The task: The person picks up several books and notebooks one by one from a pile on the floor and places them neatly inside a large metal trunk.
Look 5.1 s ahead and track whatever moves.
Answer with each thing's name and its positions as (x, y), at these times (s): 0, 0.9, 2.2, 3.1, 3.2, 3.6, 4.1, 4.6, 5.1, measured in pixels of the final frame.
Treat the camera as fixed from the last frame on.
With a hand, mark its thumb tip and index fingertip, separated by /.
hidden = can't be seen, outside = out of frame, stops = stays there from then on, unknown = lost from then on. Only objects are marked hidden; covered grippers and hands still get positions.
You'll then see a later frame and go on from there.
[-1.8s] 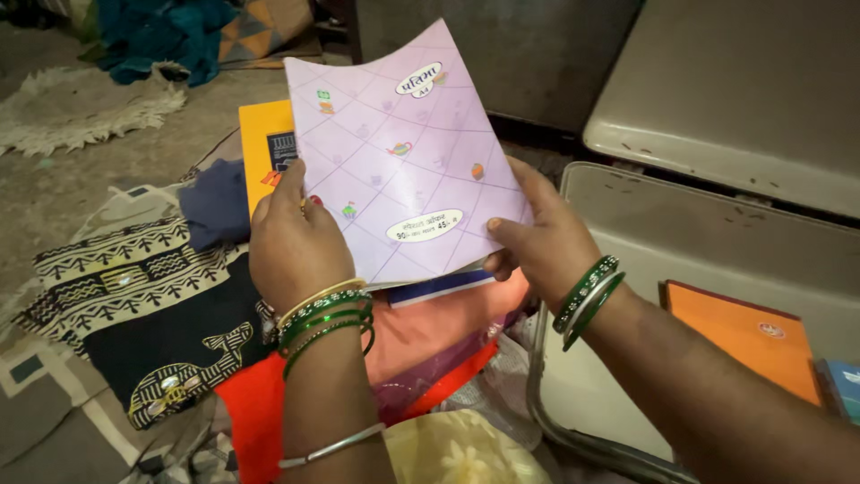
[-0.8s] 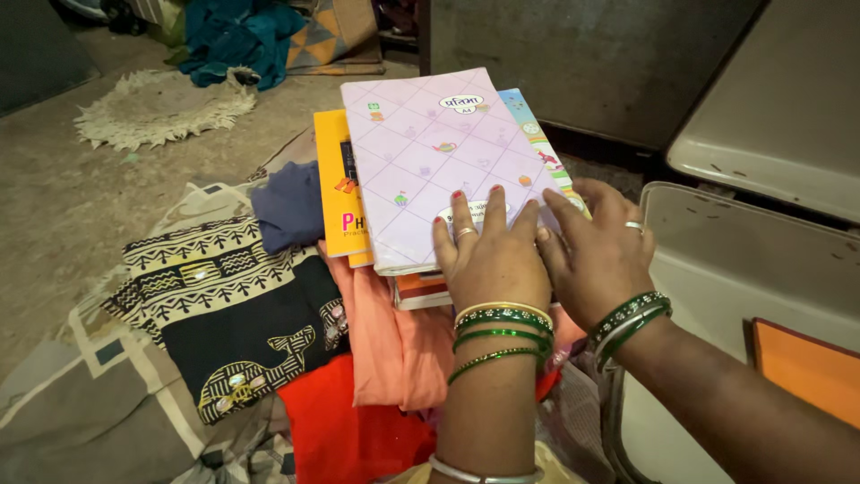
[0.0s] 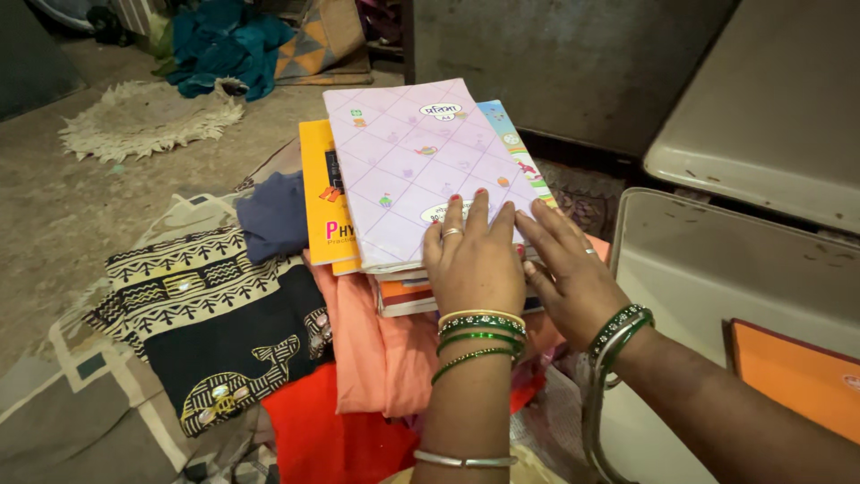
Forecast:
orange Believe in Yourself notebook: (802, 376) (802, 376) (802, 376) outside outside outside outside outside outside
left hand: (515, 246)/(507, 205) (674, 328)/(671, 292) (813, 483)/(794, 425) outside/(789, 434) outside/(799, 429) outside/(824, 402) (838, 441)/(811, 385) (827, 474)/(795, 406) (852, 454)/(847, 419)
right hand: (526, 270)/(519, 214) (639, 358)/(653, 289) outside/(773, 428) (802, 448)/(799, 412) (811, 446)/(799, 411) (847, 423)/(841, 396) outside outside (853, 453)/(852, 482)

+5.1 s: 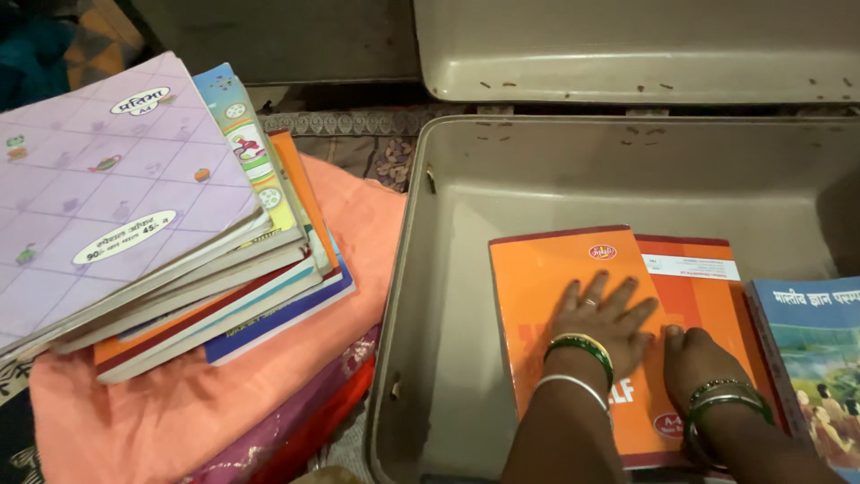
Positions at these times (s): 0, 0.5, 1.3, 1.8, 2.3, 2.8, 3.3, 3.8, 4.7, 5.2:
orange Believe in Yourself notebook: (589, 347) (589, 343) (612, 329) (668, 305) (655, 294) (435, 206) (176, 215) (144, 215) (109, 194) (107, 185)
left hand: (649, 337)/(650, 299) (600, 327)/(564, 278) (616, 409)/(573, 336) (598, 368)/(545, 302) (534, 340)/(515, 297) (300, 307)/(285, 248) (39, 317)/(38, 273) (9, 327)/outside (138, 286)/outside (139, 276)/(60, 253)
right hand: (674, 325)/(686, 350) (671, 325)/(686, 350) (675, 333)/(707, 310) (752, 318)/(767, 297) (758, 289)/(763, 284) (554, 263)/(559, 281) (284, 290)/(311, 277) (259, 245)/(282, 233) (187, 249)/(228, 234) (177, 274)/(159, 215)

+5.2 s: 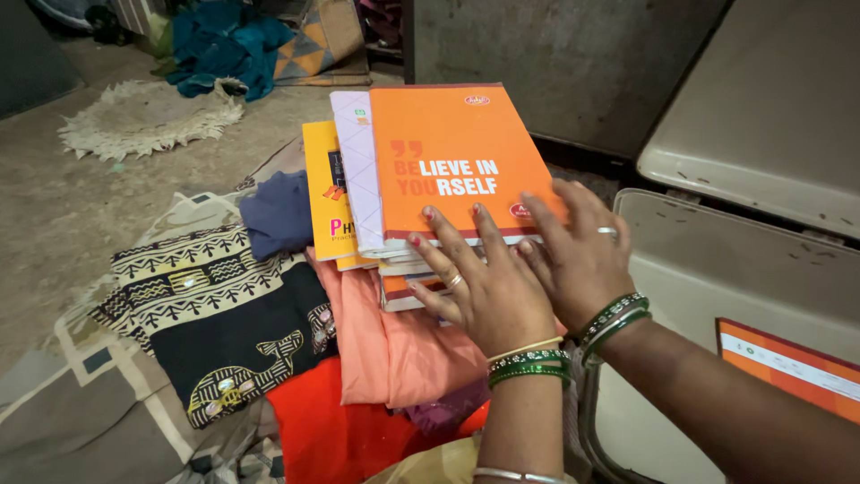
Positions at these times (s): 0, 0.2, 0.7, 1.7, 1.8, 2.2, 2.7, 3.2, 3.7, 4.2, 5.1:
orange notebook with white stripe: (793, 379) (793, 379) (793, 379) (793, 379) (793, 379) (793, 379) (793, 379) (793, 379) (793, 379) (793, 379) outside
left hand: (518, 242)/(476, 207) (516, 251)/(479, 211) (516, 245)/(492, 209) (628, 314)/(621, 258) (646, 330)/(638, 275) (701, 381)/(702, 332) (758, 408)/(754, 366) (769, 426)/(772, 387) (746, 438)/(743, 408) (746, 453)/(742, 416) (785, 434)/(751, 437)
right hand: (526, 249)/(536, 202) (523, 256)/(518, 210) (531, 237)/(514, 200) (625, 309)/(623, 252) (640, 323)/(641, 268) (696, 367)/(699, 319) (744, 403)/(750, 358) (755, 423)/(760, 385) (757, 422)/(784, 395) (800, 431)/outside (785, 432)/(852, 453)

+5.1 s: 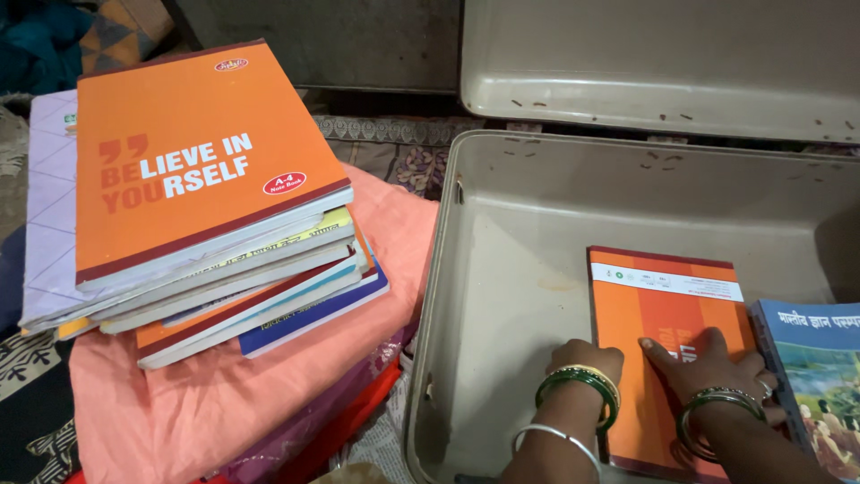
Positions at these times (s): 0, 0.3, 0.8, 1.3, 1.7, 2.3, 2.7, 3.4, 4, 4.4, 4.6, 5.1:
orange notebook with white stripe: (679, 356) (676, 352) (595, 318) (582, 321) (583, 312) stops
left hand: (613, 357)/(593, 366) (635, 364)/(589, 353) (540, 332)/(531, 338) (516, 334)/(505, 315) (537, 339)/(518, 298) (539, 346)/(517, 297) (538, 360)/(516, 293) (538, 355)/(512, 296) (537, 351)/(517, 297) (539, 347)/(517, 296) (562, 346)/(535, 299) (594, 388)/(556, 309)
right hand: (639, 343)/(705, 343) (643, 334)/(690, 335) (560, 357)/(549, 315) (630, 342)/(663, 316) (543, 374)/(537, 314) (565, 326)/(573, 284) (532, 297)/(523, 261) (580, 259)/(611, 231) (599, 308)/(634, 281) (600, 323)/(639, 294) stops

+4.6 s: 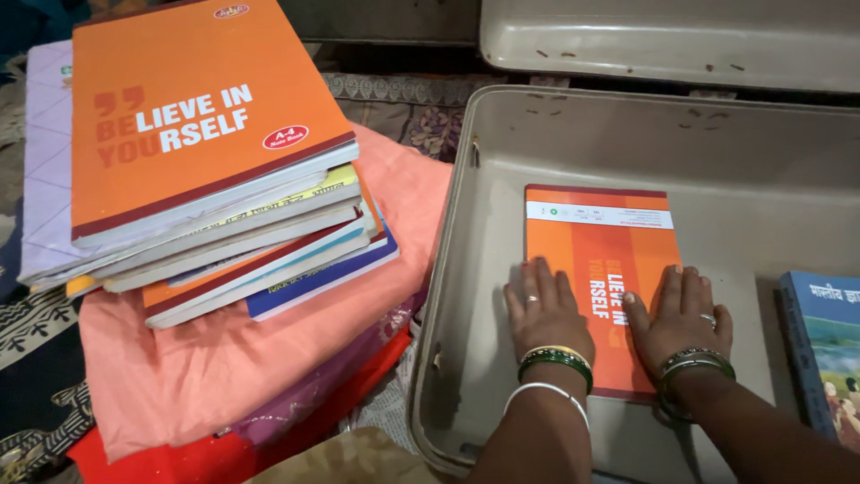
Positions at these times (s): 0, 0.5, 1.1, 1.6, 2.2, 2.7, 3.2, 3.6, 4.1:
orange notebook with white stripe: (606, 285) (606, 285) (606, 285) (620, 287) (701, 264) (790, 228) outside (794, 4) outside
left hand: (584, 317)/(557, 267) (617, 363)/(580, 279) (562, 308)/(519, 279) (609, 319)/(558, 259) (708, 355)/(668, 249) (801, 347)/(746, 203) (794, 390)/(729, 202) (610, 270)/(580, 102) (346, 146)/(296, 50)
right hand: (630, 295)/(676, 265) (631, 297)/(677, 266) (632, 297)/(674, 268) (639, 299)/(679, 269) (732, 296)/(726, 314) outside/(842, 331) outside outside (676, 166)/(713, 127)

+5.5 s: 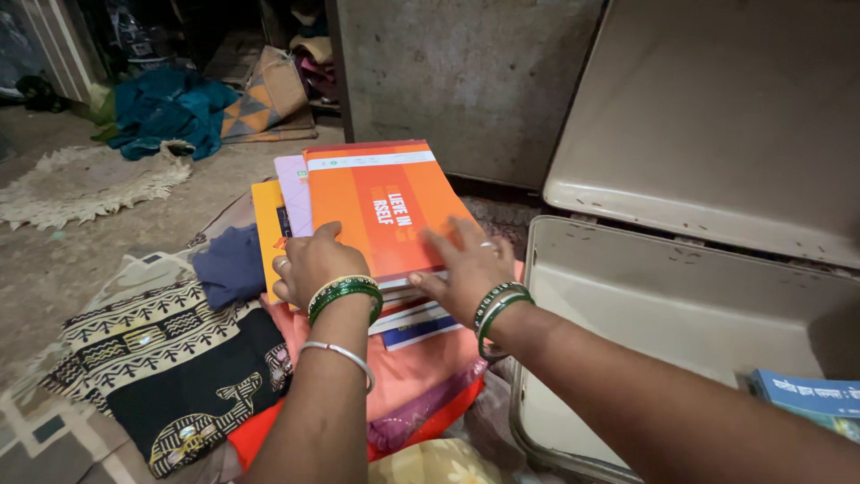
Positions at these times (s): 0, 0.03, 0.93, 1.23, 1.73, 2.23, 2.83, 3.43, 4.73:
blue illustrated Hindi book: (813, 401) (813, 401) (813, 401) (813, 401) (813, 401) (813, 401) (813, 401) (820, 463) (799, 461)
left hand: (336, 251)/(338, 229) (336, 251)/(339, 228) (418, 276)/(392, 232) (448, 276)/(425, 238) (622, 324)/(607, 284) (739, 364)/(726, 319) (808, 423)/(791, 370) (839, 453)/(796, 419) (826, 473)/(795, 437)
right hand: (414, 277)/(432, 225) (411, 279)/(423, 231) (438, 277)/(428, 241) (471, 296)/(461, 259) (613, 324)/(608, 289) (716, 354)/(711, 323) (775, 402)/(770, 367) (800, 451)/(805, 408) (802, 425)/(799, 404)

